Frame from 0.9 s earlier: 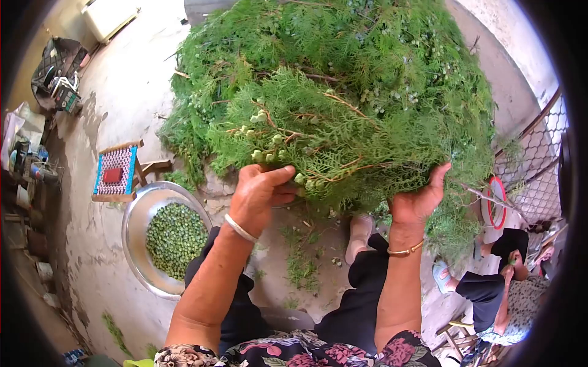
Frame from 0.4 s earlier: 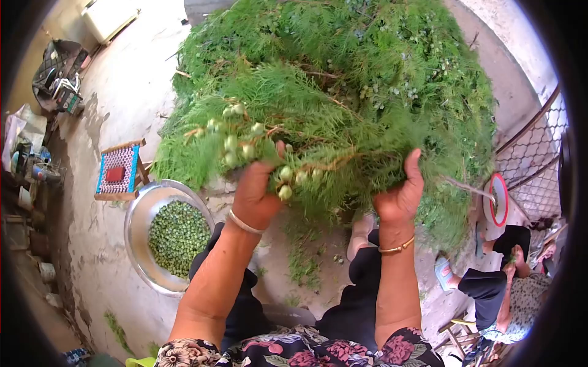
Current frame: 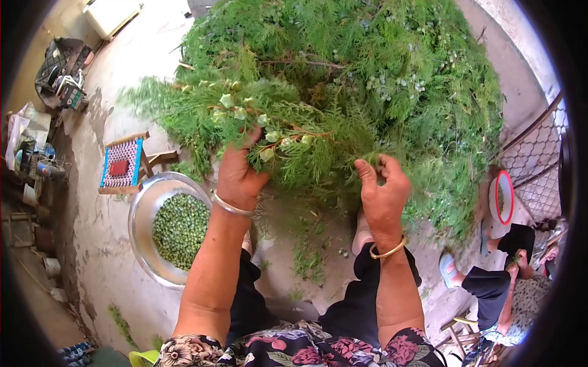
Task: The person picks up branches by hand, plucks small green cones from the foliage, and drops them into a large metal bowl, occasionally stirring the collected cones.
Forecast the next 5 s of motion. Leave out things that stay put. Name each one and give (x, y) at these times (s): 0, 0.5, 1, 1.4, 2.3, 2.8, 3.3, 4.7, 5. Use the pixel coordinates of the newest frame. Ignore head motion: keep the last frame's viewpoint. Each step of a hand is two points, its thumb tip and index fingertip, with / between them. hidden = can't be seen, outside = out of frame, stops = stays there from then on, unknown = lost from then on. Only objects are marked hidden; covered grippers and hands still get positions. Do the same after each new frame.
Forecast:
leafy cypress branch with green cones: (294, 142) (327, 152) (326, 166) (326, 145) (320, 184) (322, 181) (329, 178) (322, 189) (320, 186)
handful of small green cones: hidden hidden hidden hidden (300, 165) (290, 177) hidden hidden (263, 150)
left hand: (256, 126)/(258, 117) (277, 128)/(294, 124) (295, 170)/(278, 166) (298, 159)/(292, 142) (309, 172)/(308, 163) (288, 147)/(294, 154) (291, 153)/(294, 148) (319, 181)/(315, 178) (269, 136)/(279, 136)
right hand: (356, 163)/(374, 160) (368, 151)/(358, 153) (356, 153)/(349, 156) (353, 159)/(351, 150) (345, 183)/(335, 170) (340, 187)/(329, 169) (342, 180)/(335, 175) (329, 186)/(323, 189) (332, 187)/(326, 187)

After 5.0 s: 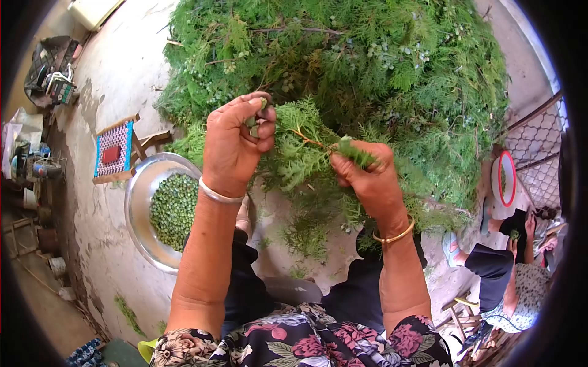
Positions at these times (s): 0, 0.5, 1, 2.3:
leafy cypress branch with green cones: (322, 158) (324, 174) (326, 171) (333, 155)
left hand: (261, 102)/(273, 102) (320, 158)/(323, 143) (327, 147)/(324, 153) (344, 169)/(339, 150)
right hand: (336, 159)/(329, 159) (333, 178)/(323, 160) (339, 160)/(333, 163) (393, 118)/(376, 120)

